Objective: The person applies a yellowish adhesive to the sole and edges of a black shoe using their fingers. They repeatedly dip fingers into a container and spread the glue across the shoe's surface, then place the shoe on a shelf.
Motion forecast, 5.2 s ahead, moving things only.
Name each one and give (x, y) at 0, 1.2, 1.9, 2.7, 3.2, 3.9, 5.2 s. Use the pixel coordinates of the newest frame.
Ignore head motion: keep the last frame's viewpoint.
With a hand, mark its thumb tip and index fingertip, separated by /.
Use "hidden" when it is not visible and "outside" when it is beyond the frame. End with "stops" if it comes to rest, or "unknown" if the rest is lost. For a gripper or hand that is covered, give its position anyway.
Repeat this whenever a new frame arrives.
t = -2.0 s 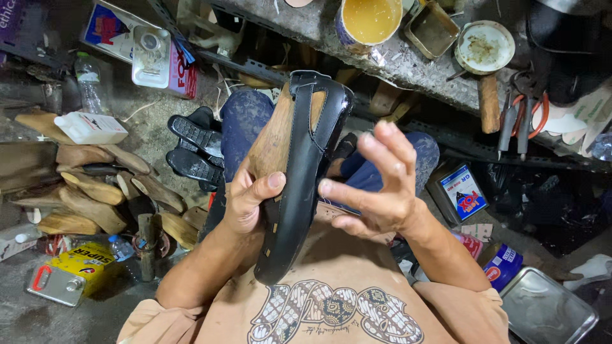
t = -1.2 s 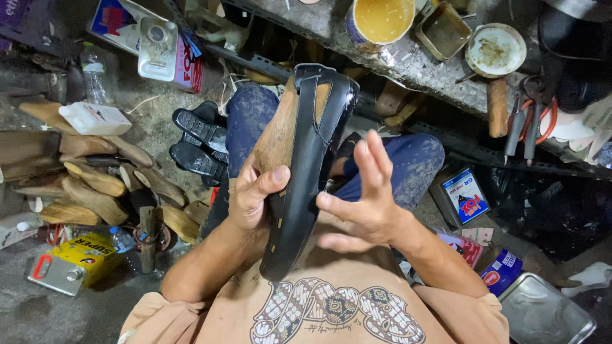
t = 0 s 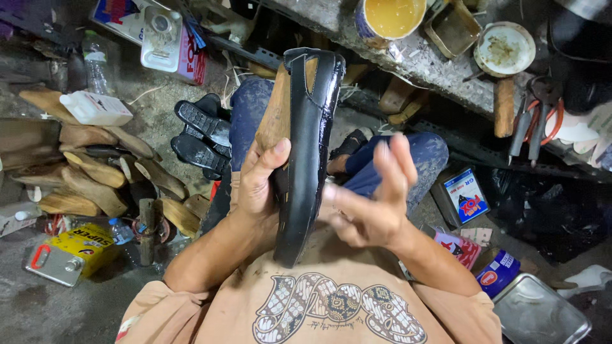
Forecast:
black shoe on a wooden last: (303, 150) (295, 147) (296, 148) (294, 150) (297, 154) (306, 176) (301, 169)
left hand: (287, 142)/(279, 150) (287, 131)/(282, 141) (286, 131)/(284, 133) (287, 126)/(284, 138) (290, 127)/(288, 139) (299, 148)/(311, 161) (287, 147)/(305, 149)
right hand: (332, 233)/(323, 210) (323, 265)/(310, 229) (328, 242)/(317, 214) (318, 255)/(307, 229) (323, 256)/(308, 230) (332, 238)/(319, 225) (373, 62)/(393, 8)

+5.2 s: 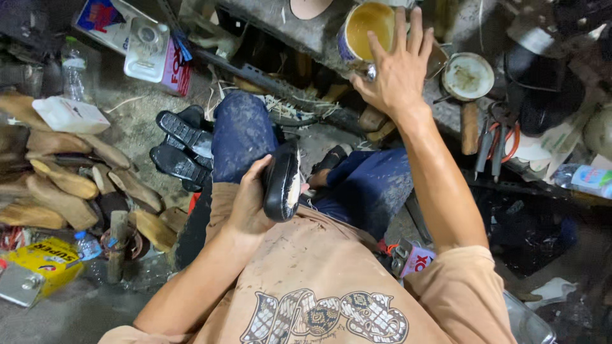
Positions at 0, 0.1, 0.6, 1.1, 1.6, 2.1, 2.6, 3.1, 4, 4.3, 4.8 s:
black shoe on a wooden last: (283, 181) (284, 179) (291, 177) (294, 186) (296, 188) (296, 188) (295, 187) (296, 189) (294, 188) (292, 185) (293, 182)
left hand: (271, 159)/(287, 162) (272, 158)/(287, 160) (278, 155)/(300, 158) (286, 164)/(300, 171) (288, 164)/(301, 172) (288, 166)/(300, 172) (287, 168)/(300, 173) (288, 168)/(304, 173) (283, 166)/(299, 174) (280, 158)/(291, 167) (285, 160)/(285, 168)
right hand: (352, 83)/(370, 37) (353, 70)/(371, 30) (333, 173)/(333, 137) (314, 224)/(305, 198) (316, 235)/(304, 218) (320, 222)/(311, 218) (317, 230)/(308, 228) (318, 240)/(305, 212) (330, 256)/(308, 219) (330, 270)/(306, 232) (347, 206)/(364, 161)

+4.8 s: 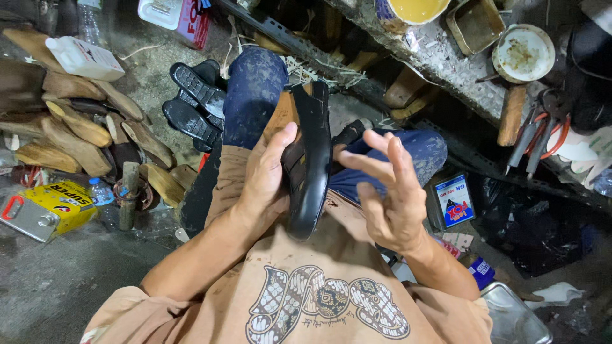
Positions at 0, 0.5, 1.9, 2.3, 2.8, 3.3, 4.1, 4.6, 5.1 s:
black shoe on a wooden last: (306, 157) (307, 159) (318, 141) (317, 148) (307, 140) (296, 119) (307, 134) (305, 136) (305, 140)
left hand: (300, 131)/(299, 140) (300, 130)/(296, 140) (310, 129)/(311, 111) (311, 138)/(312, 115) (299, 121)/(309, 115) (280, 109)/(281, 119) (292, 135)/(295, 109) (292, 141)/(294, 113) (294, 146)/(298, 119)
right hand: (362, 191)/(390, 143) (341, 213)/(359, 177) (391, 184)/(446, 133) (359, 176)/(386, 127) (321, 253)/(314, 265) (349, 227)/(367, 168) (331, 244)/(314, 214) (329, 249)/(317, 212) (334, 237)/(317, 200)

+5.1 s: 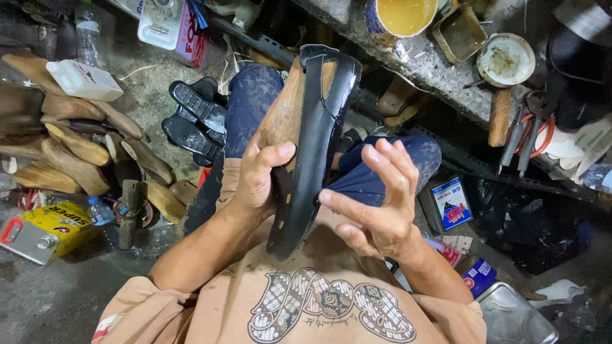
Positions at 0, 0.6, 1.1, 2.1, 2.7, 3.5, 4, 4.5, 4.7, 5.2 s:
black shoe on a wooden last: (308, 145) (308, 148) (305, 152) (277, 137) (285, 149) (290, 133) (272, 122) (277, 115) (293, 119) (301, 125)
left hand: (298, 152)/(300, 126) (300, 155)/(301, 129) (294, 151)/(305, 134) (254, 111)/(300, 114) (264, 123)/(307, 129) (270, 109)/(313, 113) (248, 96)/(291, 98) (255, 90)/(299, 95) (271, 89)/(323, 92) (276, 94)/(323, 105)
right hand: (341, 236)/(323, 201) (349, 222)/(328, 183) (360, 173)/(349, 136) (404, 63)/(423, 26) (325, 151)/(319, 103) (305, 197)/(294, 144) (372, 58)/(397, 1) (395, 89)/(398, 70) (310, 177)/(297, 141) (315, 197)/(301, 145)

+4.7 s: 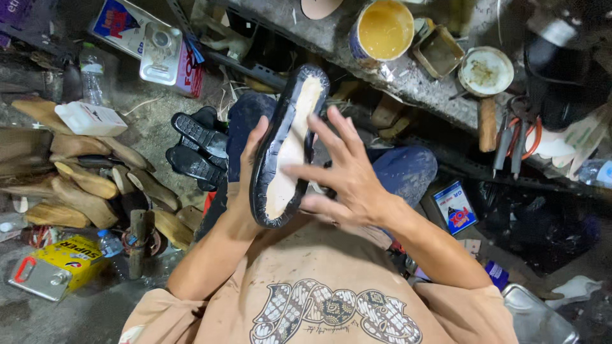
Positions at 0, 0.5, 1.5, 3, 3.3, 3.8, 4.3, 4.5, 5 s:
black shoe on a wooden last: (289, 146) (296, 151) (270, 147) (291, 174) (291, 165) (293, 149) (272, 145) (267, 143) (264, 136)
left hand: (266, 121)/(314, 119) (271, 125)/(315, 130) (247, 127)/(289, 123) (270, 161)/(297, 133) (270, 147)/(302, 136) (267, 130)/(314, 134) (251, 120)/(292, 123) (246, 121)/(282, 118) (240, 117)/(285, 112)
right hand: (308, 200)/(293, 167) (314, 218)/(297, 170) (367, 78)/(387, 26) (328, 175)/(313, 127) (306, 215)/(287, 170) (294, 239)/(267, 208) (387, 90)/(395, 51) (366, 76)/(391, 19) (382, 97)/(389, 87)

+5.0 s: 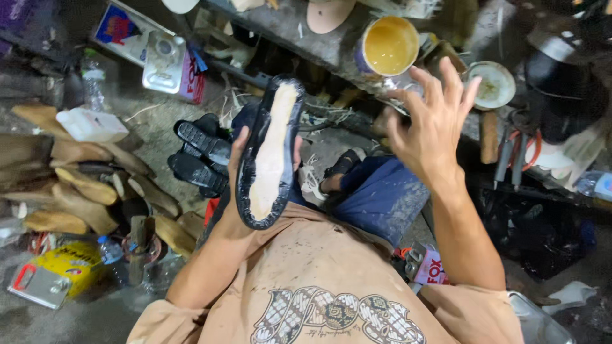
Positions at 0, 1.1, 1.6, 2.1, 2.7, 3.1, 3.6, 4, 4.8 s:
black shoe on a wooden last: (270, 152) (268, 146) (282, 185) (294, 199) (293, 204) (286, 196) (281, 211) (257, 158) (162, 91)
left hand: (246, 134)/(290, 128) (234, 140)/(269, 126) (250, 167)/(308, 166) (270, 186)/(306, 171) (275, 163)/(328, 193) (284, 188)/(327, 192) (257, 176)/(328, 177) (222, 150)/(253, 128) (123, 142)/(162, 118)
right hand: (386, 114)/(393, 105) (287, 272)/(274, 242) (368, 192)/(361, 141) (333, 201)/(324, 151) (360, 139)/(372, 106) (362, 147)/(370, 119) (357, 187)/(362, 120) (328, 194)/(342, 134) outside

